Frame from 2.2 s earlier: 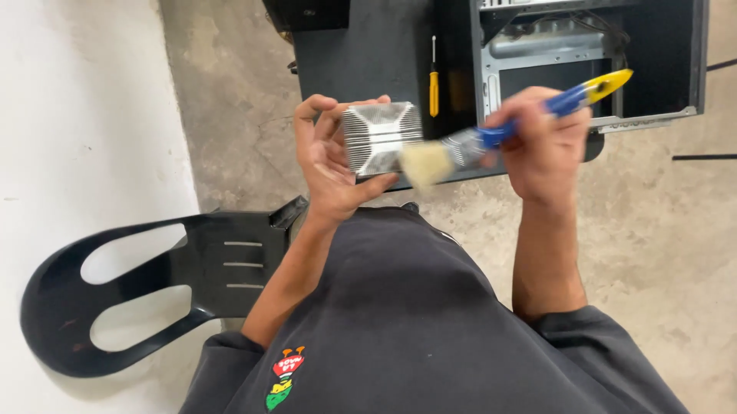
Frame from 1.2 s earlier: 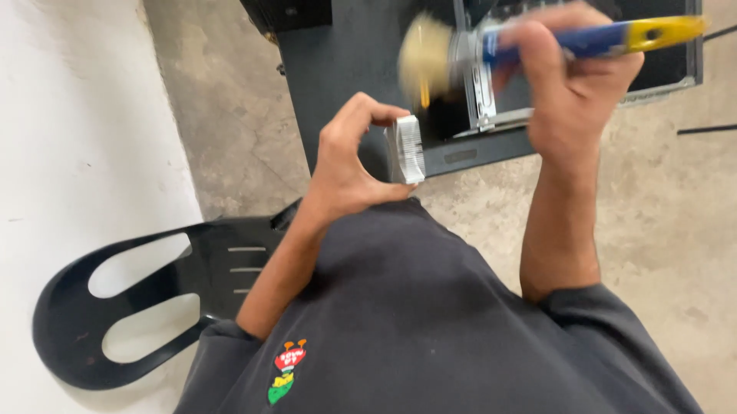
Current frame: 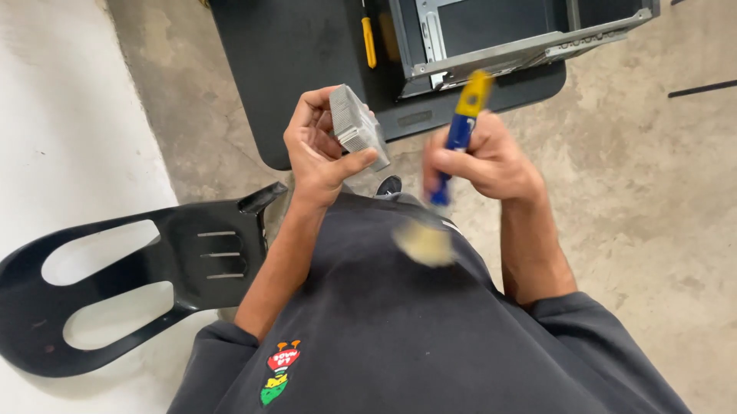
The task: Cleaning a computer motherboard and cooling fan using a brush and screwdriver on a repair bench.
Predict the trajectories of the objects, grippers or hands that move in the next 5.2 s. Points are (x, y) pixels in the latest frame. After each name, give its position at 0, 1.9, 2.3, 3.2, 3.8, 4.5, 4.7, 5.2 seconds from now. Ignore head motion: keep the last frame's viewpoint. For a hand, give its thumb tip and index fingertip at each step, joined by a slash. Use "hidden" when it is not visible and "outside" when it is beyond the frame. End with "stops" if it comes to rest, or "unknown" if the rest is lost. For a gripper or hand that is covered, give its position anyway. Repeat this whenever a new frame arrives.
silver aluminum heatsink: (358, 127) outside outside outside hidden hidden hidden hidden
paintbrush with blue and yellow handle: (450, 163) outside outside outside outside outside outside outside
left hand: (383, 152)/(345, 92) (272, 230)/(278, 240) (299, 244)/(301, 248) (329, 255)/(331, 247) (195, 51)/(290, 57) outside outside (606, 88)/(610, 53)
right hand: (422, 161)/(429, 184) outside outside outside outside outside (458, 13)/(445, 7) (464, 3)/(448, 6)

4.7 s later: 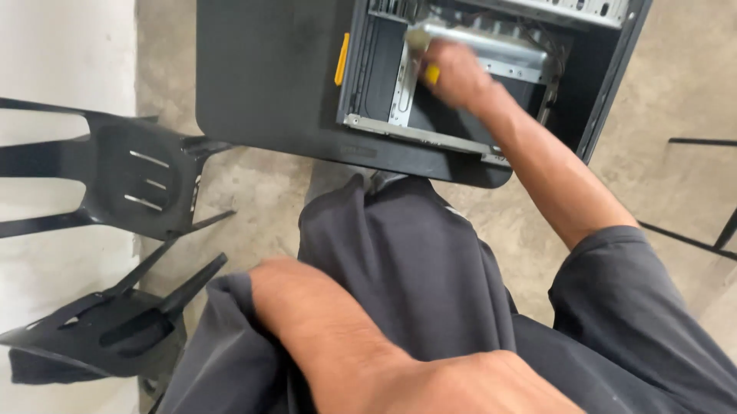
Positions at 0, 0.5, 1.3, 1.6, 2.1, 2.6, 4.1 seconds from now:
paintbrush with blue and yellow handle: (425, 59) (432, 67) (471, 41) outside (681, 46) (661, 70) (427, 87)
left hand: outside (413, 241)/(437, 210) (485, 43)/outside outside/(579, 1) (707, 69)/(726, 56) (695, 90)/(684, 87) (364, 22)/outside
right hand: (423, 72)/(414, 60) (425, 68)/(412, 62) (458, 49)/(472, 63) (363, 119)/(374, 131) (367, 83)/(342, 104) (353, 68)/(354, 113) (423, 81)/(411, 89)

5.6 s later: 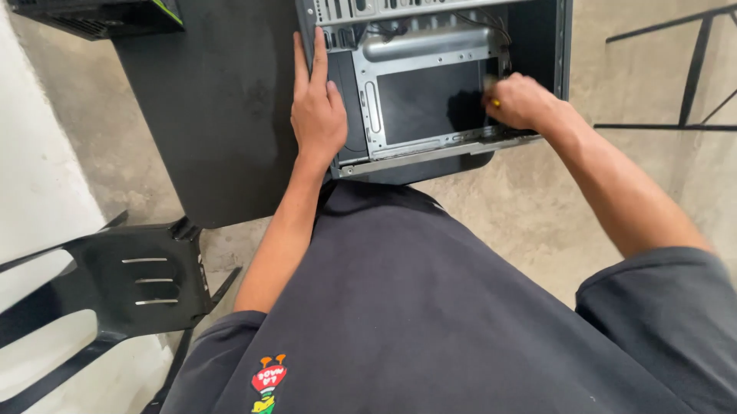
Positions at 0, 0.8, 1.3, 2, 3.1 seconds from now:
paintbrush with blue and yellow handle: (493, 94) (411, 96) (363, 125) (355, 117) (235, 15)
left hand: (323, 83)/(317, 31) (323, 82)/(317, 32) (328, 77)/(320, 26) (320, 75)/(304, 40) (259, 47)/(255, 29)
right hand: (488, 105)/(490, 107) (411, 97)/(402, 106) (367, 124)/(356, 137) (355, 127)/(346, 126) (307, 122)/(332, 78)

